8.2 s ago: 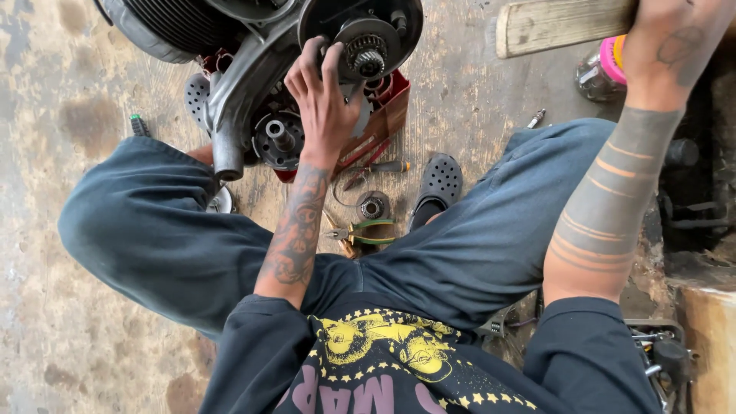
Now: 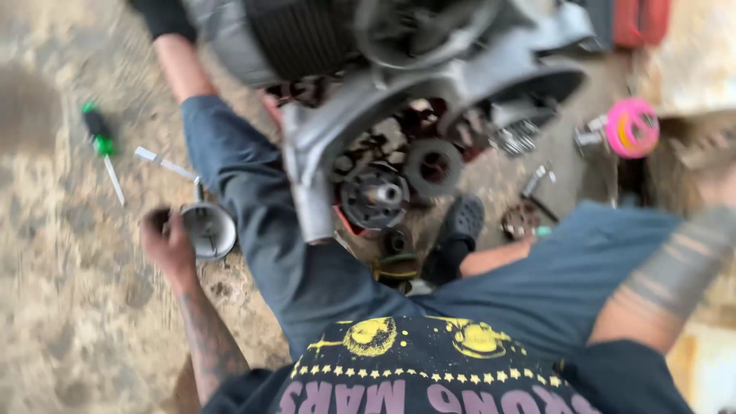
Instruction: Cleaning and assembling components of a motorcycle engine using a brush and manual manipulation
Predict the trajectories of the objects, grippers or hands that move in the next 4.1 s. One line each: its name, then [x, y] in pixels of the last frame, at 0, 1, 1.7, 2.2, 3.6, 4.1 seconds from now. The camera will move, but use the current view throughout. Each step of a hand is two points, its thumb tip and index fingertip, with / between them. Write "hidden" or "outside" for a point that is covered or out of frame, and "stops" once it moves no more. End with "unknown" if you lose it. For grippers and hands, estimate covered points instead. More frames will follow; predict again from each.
wooden-handled wire brush: hidden [525, 191] [527, 163] [539, 146] [555, 143] [550, 137]
round metal clutch plate with gear: [513, 131] [513, 131] [544, 107] [554, 114] [565, 121] [564, 116]
left hand: [182, 211]/[175, 207] [527, 181]/[541, 152] [532, 138]/[567, 93] [549, 125]/[579, 97] [578, 119]/[589, 109] [578, 119]/[588, 108]

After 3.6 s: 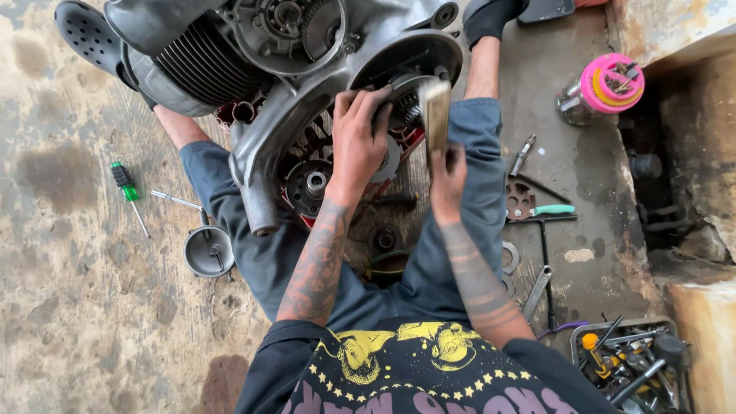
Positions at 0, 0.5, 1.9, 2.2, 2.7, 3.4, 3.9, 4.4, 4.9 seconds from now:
wooden-handled wire brush: [437, 124] [434, 120] [433, 135] [430, 152] [439, 145] [423, 113] [455, 152] [465, 159] [535, 94]
round metal clutch plate with gear: [411, 103] [410, 99] [404, 111] [416, 102] [414, 101] [402, 101] [412, 106] [434, 198] [437, 145]
left hand: [386, 99]/[391, 88] [389, 99]/[393, 88] [390, 102]/[393, 80] [383, 104]/[393, 77] [384, 102]/[392, 75] [385, 102]/[392, 75] [396, 104]/[396, 97] [422, 203]/[430, 197] [405, 182]/[413, 168]
right hand: [435, 147]/[435, 152] [437, 142]/[438, 151] [431, 154]/[429, 169] [428, 162]/[426, 177] [438, 161]/[438, 178] [429, 141]/[427, 155] [461, 171]/[457, 185] [480, 184]/[443, 192] [451, 146]/[459, 130]

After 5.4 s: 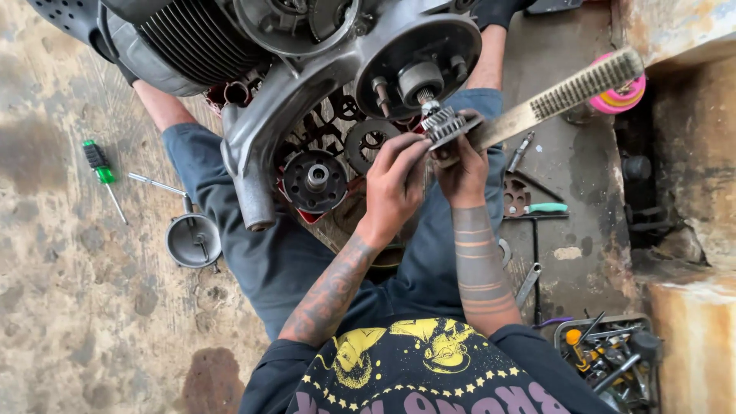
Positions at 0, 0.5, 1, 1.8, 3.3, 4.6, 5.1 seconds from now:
wooden-handled wire brush: [541, 108] [548, 121] [562, 118] [536, 93] [575, 115] stops
round metal clutch plate with gear: [451, 129] [447, 132] [445, 121] [443, 114] [492, 146] stops
left hand: [425, 150]/[429, 139] [413, 145]/[417, 135] [408, 136]/[406, 119] [418, 134]/[405, 120] [447, 119]/[437, 96] [440, 155]/[431, 104] [442, 160]/[433, 112]
right hand: [460, 129]/[465, 117] [464, 136]/[470, 121] [464, 126]/[481, 114] [465, 118]/[475, 114] [515, 137]/[505, 130] [512, 136]/[508, 150] [511, 136]/[507, 157]

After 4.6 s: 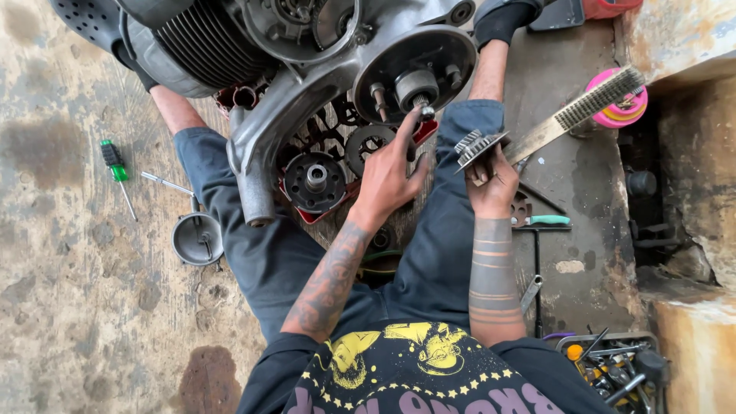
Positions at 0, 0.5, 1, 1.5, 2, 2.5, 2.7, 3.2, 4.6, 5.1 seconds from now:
wooden-handled wire brush: [559, 123] [558, 124] [561, 128] [557, 126] [535, 113] [539, 104] [551, 116] [544, 110] [450, 104] [457, 118]
round metal clutch plate with gear: [480, 151] [480, 155] [487, 160] [485, 157] [456, 147] [439, 124] [435, 133] [438, 138] [426, 104] [438, 110]
left hand: [426, 157]/[416, 107] [428, 162]/[418, 114] [423, 146]/[418, 125] [408, 111]/[435, 115] [411, 119]/[429, 119] [420, 147]/[419, 130] [414, 149]/[413, 140] [413, 150]/[411, 143] [403, 124]/[395, 96] [417, 115]/[414, 120]
right hand: [501, 142]/[498, 156] [500, 143]/[496, 163] [509, 144]/[499, 159] [506, 147]/[494, 153] [479, 136]/[474, 156] [471, 122]/[468, 131] [474, 129]/[476, 135] [470, 138]/[478, 135] [420, 152]/[425, 138] [427, 155]/[445, 136]

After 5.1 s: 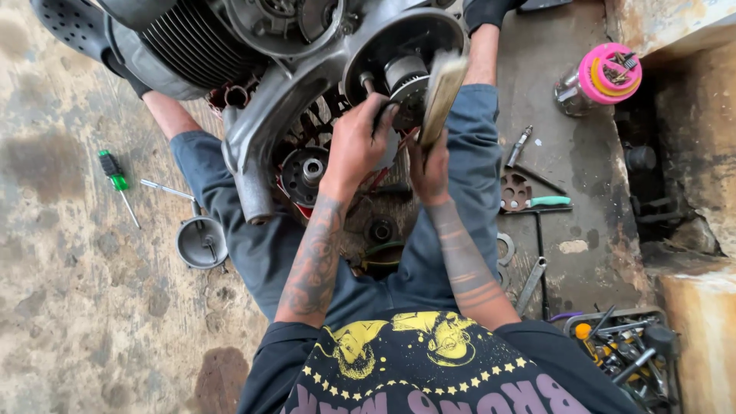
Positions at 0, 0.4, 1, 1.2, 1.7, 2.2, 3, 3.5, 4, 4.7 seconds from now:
wooden-handled wire brush: [439, 106] [442, 90] [427, 136] [433, 90] [426, 89] [428, 114] [421, 104] [412, 116] [421, 127] [433, 106]
round metal clutch plate with gear: [413, 100] [407, 96] [406, 96] [394, 99] [390, 90] [394, 93] [390, 94] [397, 86] [403, 80] [402, 92]
left hand: [392, 107]/[390, 112] [389, 114]/[386, 122] [378, 120]/[385, 116] [374, 123]/[384, 113] [372, 112]/[376, 124] [370, 101]/[366, 124] [369, 103]/[367, 125] [375, 104]/[371, 122] [370, 100]/[366, 89] [403, 122]/[393, 62]
right hand: [412, 146]/[429, 125] [412, 142]/[436, 118] [406, 157]/[428, 139] [400, 140]/[425, 120] [396, 136]/[424, 118] [398, 150]/[423, 133] [393, 145]/[412, 125] [392, 146]/[405, 130] [403, 150]/[422, 130] [412, 143]/[425, 132]

